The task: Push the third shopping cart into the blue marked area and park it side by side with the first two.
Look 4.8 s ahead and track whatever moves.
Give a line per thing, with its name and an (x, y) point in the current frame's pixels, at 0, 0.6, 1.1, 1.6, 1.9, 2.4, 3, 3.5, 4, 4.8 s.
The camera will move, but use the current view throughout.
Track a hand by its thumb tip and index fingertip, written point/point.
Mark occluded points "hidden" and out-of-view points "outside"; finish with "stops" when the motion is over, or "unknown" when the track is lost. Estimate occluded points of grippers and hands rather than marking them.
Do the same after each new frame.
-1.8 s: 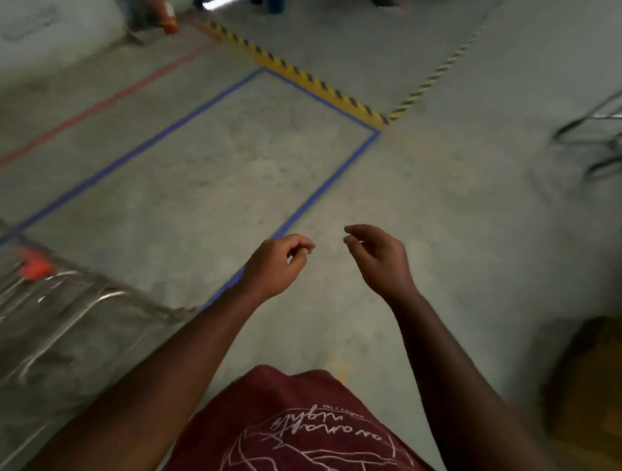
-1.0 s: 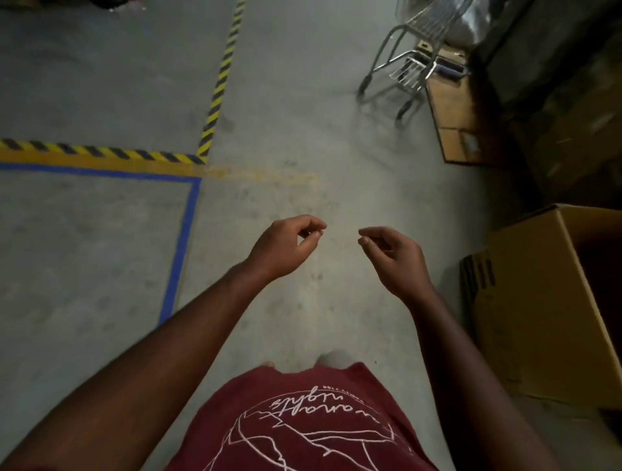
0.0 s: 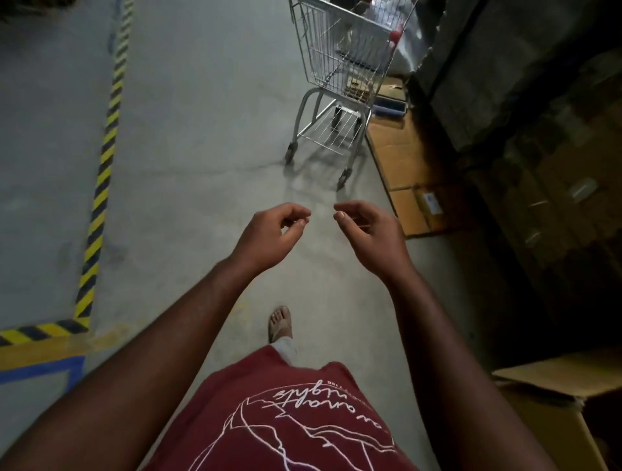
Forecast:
wire shopping cart with one orange front corner: (345, 73) (345, 73) outside outside outside outside (153, 103) outside outside hidden
left hand: (302, 223)/(308, 216) (331, 36)/(333, 43) outside outside/(297, 3) (296, 0)/(285, 18) (259, 35)/(253, 55) (166, 164)/(173, 187) (55, 451)/(92, 469) outside unknown
right hand: (339, 214)/(336, 206) (344, 43)/(344, 31) (339, 11)/(350, 9) (339, 29)/(347, 31) (335, 44)/(343, 42) (310, 59)/(320, 58) (231, 139)/(238, 132) (137, 329)/(137, 313) outside unknown

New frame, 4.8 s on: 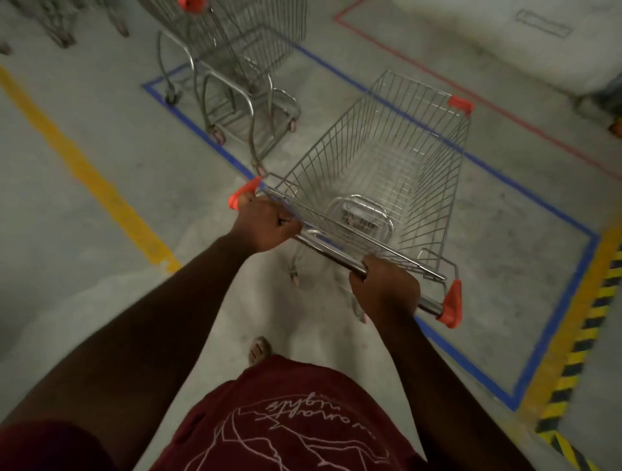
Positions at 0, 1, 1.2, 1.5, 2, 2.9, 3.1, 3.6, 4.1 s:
wire shopping cart with one orange front corner: (374, 194) (318, 9) outside outside outside outside outside outside outside
left hand: (297, 218)/(279, 230) (274, 45)/(273, 62) (261, 33)/(266, 42) (241, 28)/(255, 29) (198, 8)/(214, 1) (191, 13)/(211, 8) (190, 14)/(208, 10) (183, 20)/(197, 6) (179, 21)/(186, 14)
right hand: (353, 272)/(363, 269) (315, 89)/(323, 94) (301, 74)/(309, 79) (252, 32)/(271, 53) (257, 39)/(255, 55) (224, 24)/(244, 55) (220, 25)/(238, 55) (210, 25)/(231, 56) (201, 25)/(223, 55)

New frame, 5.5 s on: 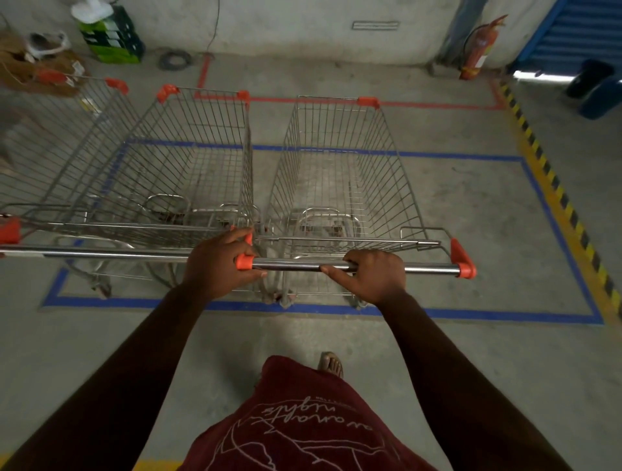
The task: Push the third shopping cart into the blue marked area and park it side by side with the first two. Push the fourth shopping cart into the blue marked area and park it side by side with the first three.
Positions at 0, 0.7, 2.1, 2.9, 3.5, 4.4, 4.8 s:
wire shopping cart with one orange front corner: (338, 194) (345, 193) (340, 257) stops
left hand: (266, 277)/(255, 258) (265, 274)/(253, 257) outside outside outside outside outside
right hand: (325, 266)/(358, 273) (321, 263)/(354, 273) outside outside outside outside outside

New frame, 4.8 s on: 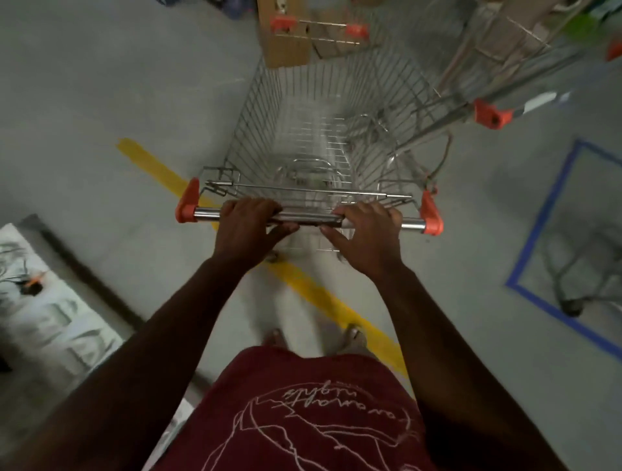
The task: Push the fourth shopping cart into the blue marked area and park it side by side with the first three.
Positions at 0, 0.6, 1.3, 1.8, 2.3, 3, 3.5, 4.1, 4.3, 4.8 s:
wire shopping cart with two orange front corners: (313, 141) (310, 270) (368, 335) (471, 424) outside outside outside outside hidden hidden
left hand: (294, 225)/(278, 216) (256, 374)/(231, 350) (264, 409)/(255, 365) (331, 446)/(330, 391) outside outside outside outside outside outside
right hand: (322, 229)/(336, 217) (280, 398)/(326, 383) (274, 448)/(312, 456) outside outside outside outside outside outside outside

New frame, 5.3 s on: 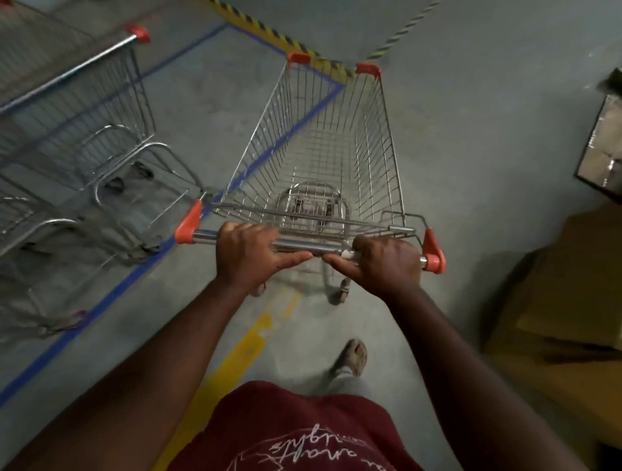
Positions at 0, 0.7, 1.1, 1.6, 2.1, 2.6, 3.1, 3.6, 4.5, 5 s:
wire shopping cart with two orange front corners: (319, 170) outside outside outside outside outside outside outside outside outside
left hand: (307, 254)/(270, 243) (334, 89)/(304, 98) (314, 43)/(294, 48) (278, 12)/(267, 10) (198, 14)/outside (164, 16)/(132, 20) (161, 23)/(133, 18) (162, 23)/(131, 18) (157, 28)/(135, 15) (165, 33)/(143, 23)
right hand: (328, 257)/(364, 256) (351, 80)/(371, 88) (333, 29)/(352, 35) outside/(313, 1) outside/(255, 0) outside/(210, 7) (177, 1)/(201, 3) (179, 6)/(196, 11) outside/(208, 4) (184, 2)/(199, 13)

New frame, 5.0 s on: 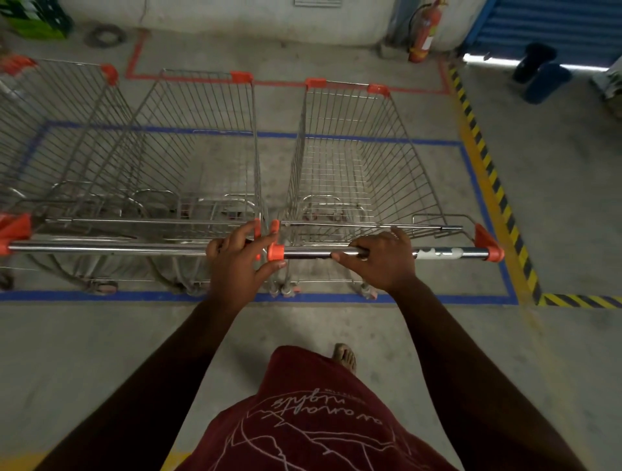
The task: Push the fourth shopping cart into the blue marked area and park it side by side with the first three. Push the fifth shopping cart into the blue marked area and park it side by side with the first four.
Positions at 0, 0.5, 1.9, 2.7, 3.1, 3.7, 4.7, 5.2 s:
wire shopping cart with two orange front corners: (352, 183) (350, 183) (275, 310) hidden hidden hidden hidden hidden
left hand: (283, 264)/(274, 236) (282, 262)/(275, 234) outside/(45, 461) outside outside unknown
right hand: (336, 251)/(355, 251) (337, 252)/(354, 254) (69, 470)/(55, 439) outside outside unknown

